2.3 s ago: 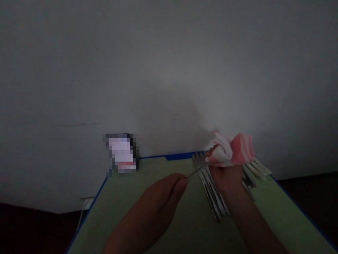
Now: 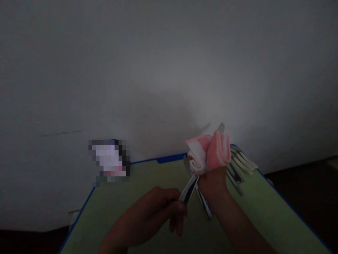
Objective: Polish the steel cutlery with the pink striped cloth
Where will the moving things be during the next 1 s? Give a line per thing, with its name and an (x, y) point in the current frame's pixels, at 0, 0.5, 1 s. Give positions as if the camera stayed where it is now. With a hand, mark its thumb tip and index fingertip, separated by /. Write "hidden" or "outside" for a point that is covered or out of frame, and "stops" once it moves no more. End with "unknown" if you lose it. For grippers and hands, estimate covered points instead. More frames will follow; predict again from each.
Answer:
pink and white striped cloth: (208, 152) (186, 167) hidden
steel table knife: (196, 178) (197, 157) (183, 184)
left hand: (186, 205)/(183, 227) (182, 184)/(179, 206) (175, 213)/(161, 229)
right hand: (209, 144)/(205, 151) (187, 161)/(177, 172) unknown

